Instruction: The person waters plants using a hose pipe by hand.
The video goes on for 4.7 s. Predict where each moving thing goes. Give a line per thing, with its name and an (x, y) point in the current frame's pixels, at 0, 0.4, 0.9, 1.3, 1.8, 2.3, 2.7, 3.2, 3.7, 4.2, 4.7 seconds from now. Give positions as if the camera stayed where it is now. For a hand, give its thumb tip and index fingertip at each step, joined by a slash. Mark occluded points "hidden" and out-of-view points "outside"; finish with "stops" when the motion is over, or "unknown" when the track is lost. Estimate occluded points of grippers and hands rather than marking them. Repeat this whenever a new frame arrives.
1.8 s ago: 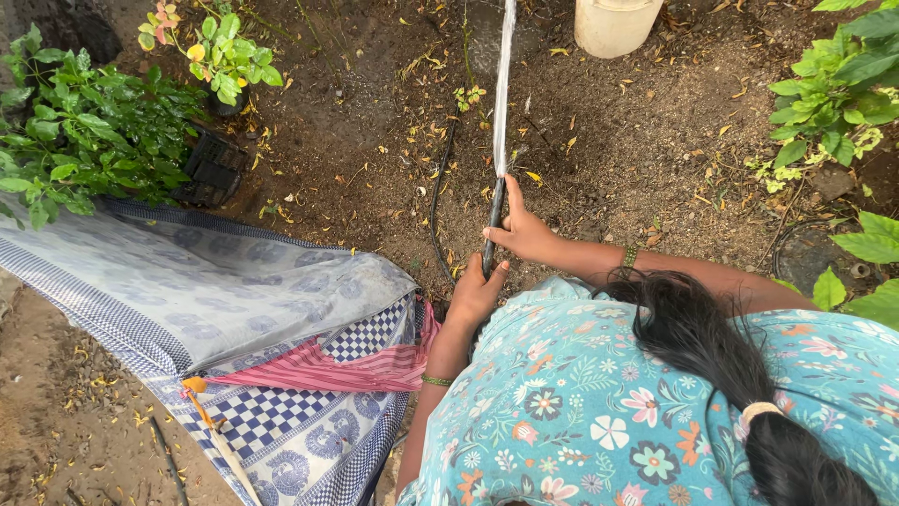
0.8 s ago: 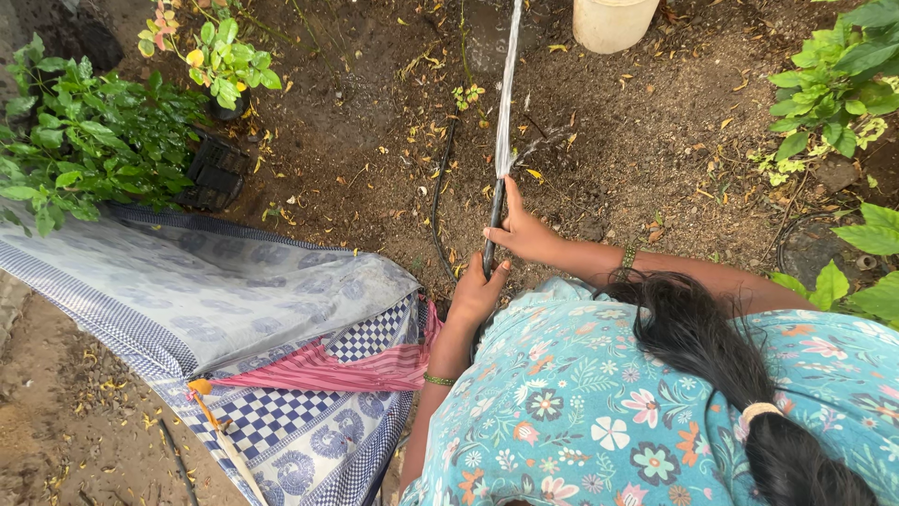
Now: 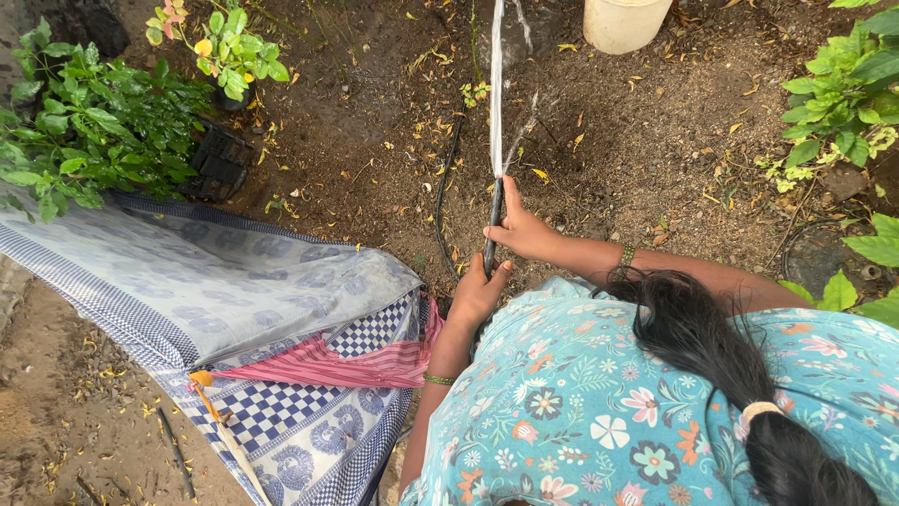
black hose pipe: (494, 222) (494, 224) (497, 230) (497, 231) (494, 236) (497, 242) (500, 251) (505, 246) (503, 247) (503, 251) (500, 257)
left hand: (510, 264)/(490, 271) (509, 266)/(490, 272) (512, 279)/(482, 271) (511, 281)/(482, 271) (516, 291)/(483, 283) (518, 295)/(488, 292) (513, 280)/(501, 276) (521, 279)/(497, 271) (517, 279)/(496, 272) (515, 281)/(496, 273) (513, 285)/(491, 277)
right hand: (489, 230)/(507, 175) (488, 233)/(506, 178) (488, 239)/(519, 183) (490, 240)/(519, 185) (487, 249)/(513, 191) (493, 256)/(515, 196) (495, 265)/(512, 199) (502, 260)/(521, 196) (502, 262)/(520, 196) (501, 264)/(518, 199) (498, 270)/(514, 207)

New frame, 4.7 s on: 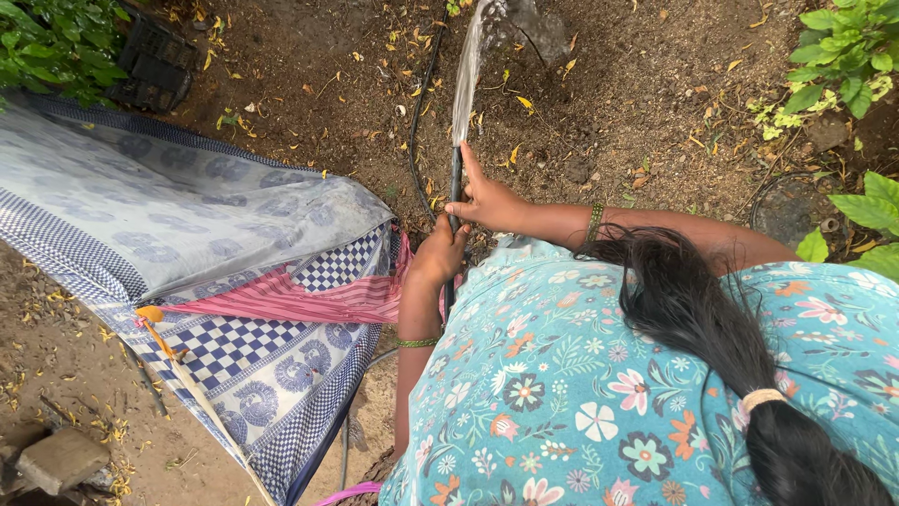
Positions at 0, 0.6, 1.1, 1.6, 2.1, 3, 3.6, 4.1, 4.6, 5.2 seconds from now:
black hose pipe: (455, 195) (455, 200) (453, 208) (448, 208) (446, 211) (453, 216) stops
left hand: (468, 226)/(448, 218) (470, 234)/(448, 231) (460, 241)/(440, 238) (462, 243)/(439, 239) (464, 242)/(438, 239) (476, 249)/(445, 247) (476, 251)/(445, 246) (475, 247)/(446, 245) stops
right hand: (451, 210)/(470, 140) (451, 214)/(468, 149) (456, 222)/(456, 164) (461, 228)/(445, 189) (466, 227)/(445, 190) (465, 228)/(452, 200) (464, 228)/(452, 201) (467, 225)/(452, 199) stops

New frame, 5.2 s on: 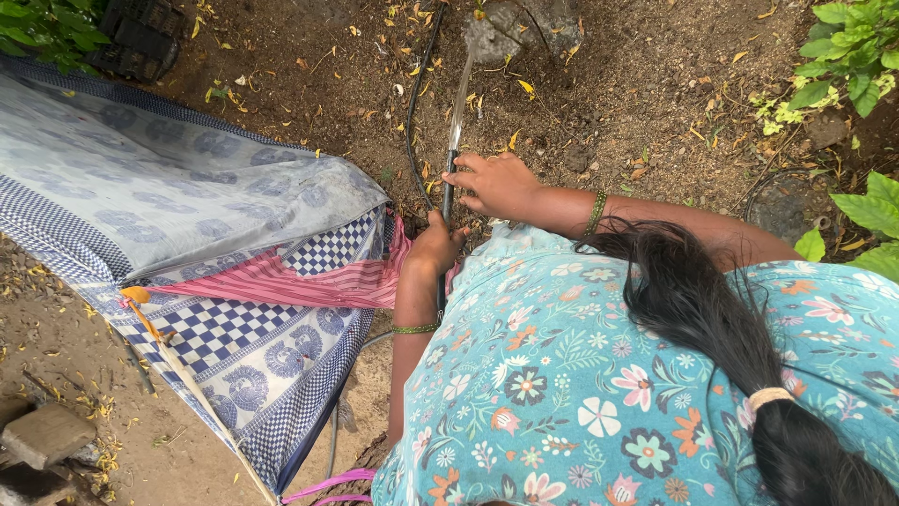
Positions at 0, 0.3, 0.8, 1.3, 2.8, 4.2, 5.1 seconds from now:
black hose pipe: (448, 197) (448, 199) (451, 199) (460, 191) (459, 222) (461, 233) (465, 240)
left hand: (466, 230)/(440, 223) (466, 233)/(442, 225) (464, 232)/(446, 223) (474, 228)/(453, 219) (476, 248)/(459, 243) (476, 260)/(458, 247) (472, 262)/(461, 258)
right hand: (464, 204)/(447, 178) (467, 204)/(448, 182) (457, 193)/(451, 180) (449, 203)/(448, 194) (453, 232)/(447, 220) (460, 250)/(456, 235) (462, 267)/(457, 254)

